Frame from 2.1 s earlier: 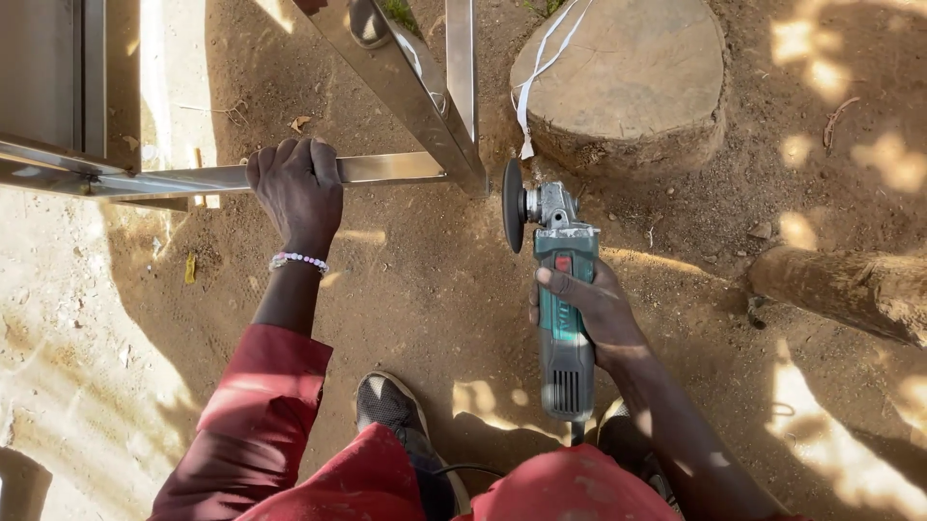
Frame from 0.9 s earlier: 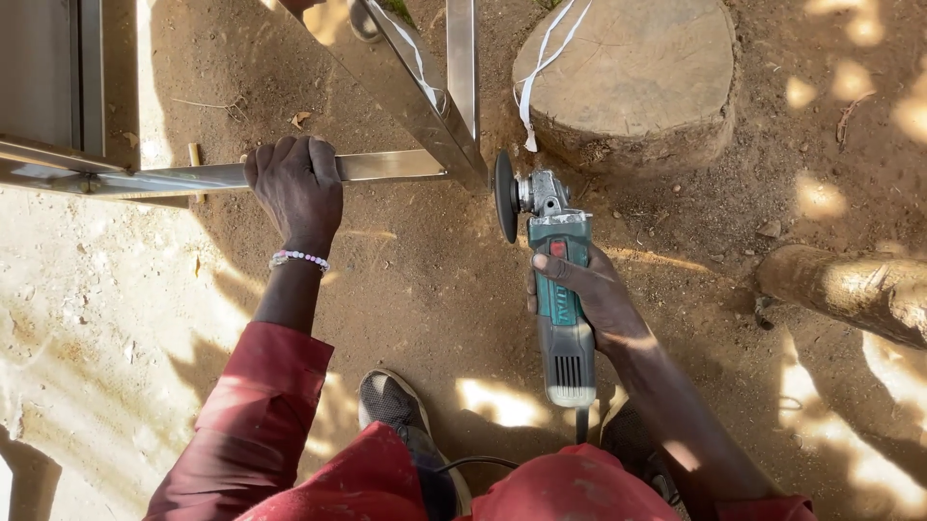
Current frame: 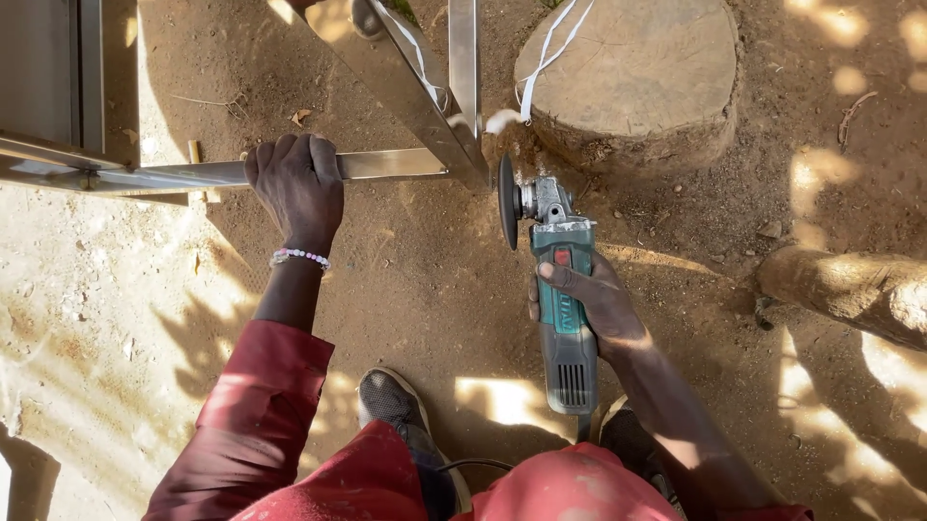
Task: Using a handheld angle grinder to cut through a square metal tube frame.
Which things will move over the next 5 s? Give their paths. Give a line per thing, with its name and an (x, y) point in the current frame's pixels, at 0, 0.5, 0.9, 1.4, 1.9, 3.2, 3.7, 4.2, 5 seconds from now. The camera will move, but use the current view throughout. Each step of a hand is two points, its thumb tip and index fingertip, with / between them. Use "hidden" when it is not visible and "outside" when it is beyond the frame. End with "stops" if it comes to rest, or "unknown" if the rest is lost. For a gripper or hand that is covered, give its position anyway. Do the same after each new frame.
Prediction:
teal and gray angle grinder: (562, 272) (562, 278) (565, 284) (572, 285) (562, 293) (567, 294) (564, 291) (559, 237) (532, 115)
left hand: (316, 137)/(324, 162) (317, 137)/(324, 161) (316, 137)/(322, 165) (317, 136)/(323, 165) (317, 136)/(322, 162) (318, 136)/(324, 164) (330, 136)/(326, 179) (339, 137)/(335, 180) (334, 128)/(341, 170)
right hand: (538, 267)/(544, 265) (534, 271)/(541, 266) (540, 277)/(546, 275) (547, 290)/(545, 267) (528, 307)/(533, 275) (543, 290)/(547, 282) (536, 287)/(544, 279) (537, 231)/(534, 223) (523, 91)/(512, 92)

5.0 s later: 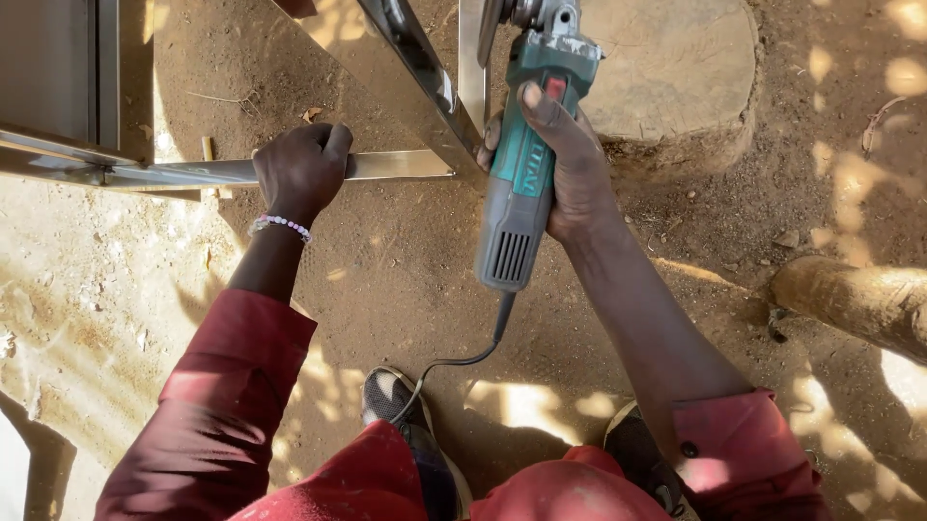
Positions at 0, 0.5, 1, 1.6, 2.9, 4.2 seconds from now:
teal and gray angle grinder: (532, 123) (526, 96) (527, 96) (536, 113) (589, 190) (612, 269)
left hand: (337, 130)/(343, 172) (337, 129)/(346, 168) (337, 128)/(347, 167) (344, 128)/(347, 156) (367, 148)/(376, 177) (451, 292)/(445, 264)
right hand: (522, 99)/(512, 98) (529, 62)/(502, 68) (530, 60)/(500, 62) (543, 76)/(500, 83) (576, 203)/(555, 144) (585, 309)/(575, 244)

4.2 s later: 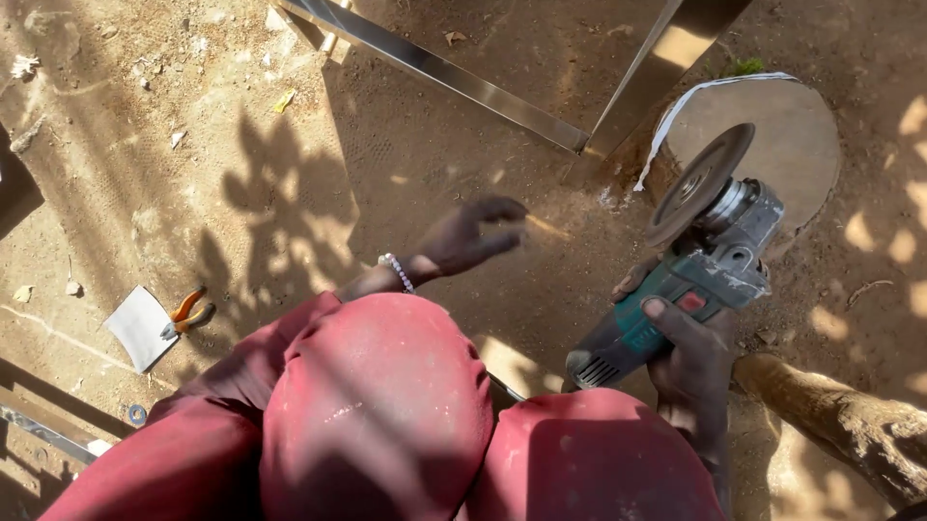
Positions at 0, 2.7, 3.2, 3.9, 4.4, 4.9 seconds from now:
teal and gray angle grinder: (681, 287) (605, 402) (538, 360) (587, 455) (492, 470) (484, 439)
right hand: (645, 305)/(659, 257) (552, 396)/(594, 382) (495, 360)/(529, 343) (543, 461)/(617, 434) (452, 456)/(495, 446) (401, 509)/(477, 466)

